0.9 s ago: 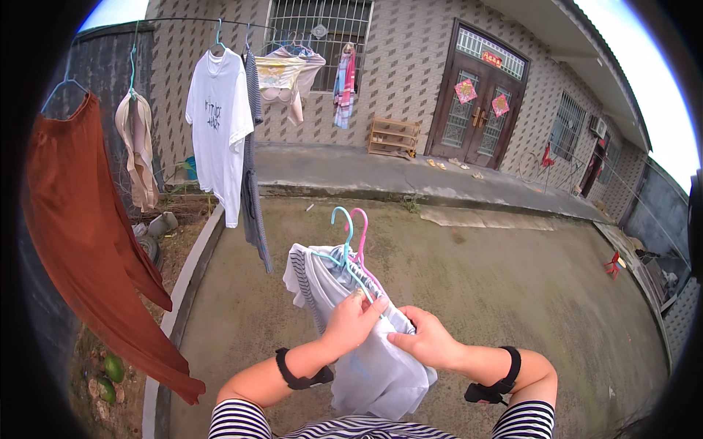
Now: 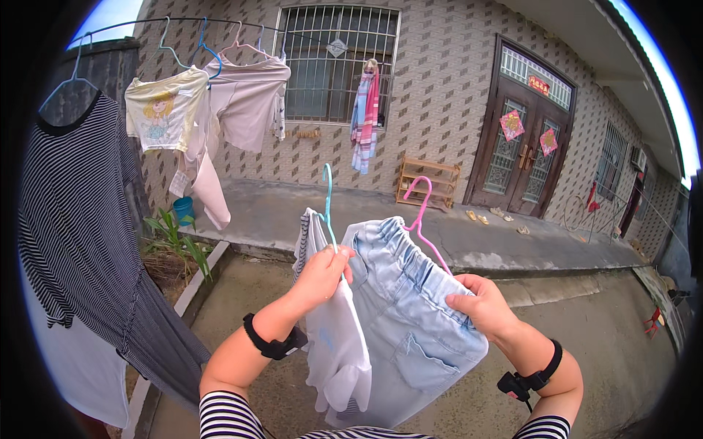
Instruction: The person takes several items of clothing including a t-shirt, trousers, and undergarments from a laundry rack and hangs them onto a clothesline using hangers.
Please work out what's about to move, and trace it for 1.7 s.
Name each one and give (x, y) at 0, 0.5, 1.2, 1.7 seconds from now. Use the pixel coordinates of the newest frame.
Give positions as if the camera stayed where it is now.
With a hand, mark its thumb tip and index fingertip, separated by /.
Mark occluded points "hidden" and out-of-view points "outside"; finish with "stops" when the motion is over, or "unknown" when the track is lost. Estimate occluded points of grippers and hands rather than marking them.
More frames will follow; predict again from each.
white shirt with striped sleeve on teal hanger: (333, 335) (322, 225) (309, 112) (314, 118)
light blue jeans on pink hanger: (404, 324) (380, 186) (347, 112) (332, 105)
left hand: (344, 250)/(350, 255) (309, 168)/(311, 166) (322, 61)/(320, 62) (322, 64)/(321, 67)
right hand: (448, 297)/(441, 286) (400, 145)/(395, 145) (359, 73)/(360, 72) (342, 74)/(341, 75)

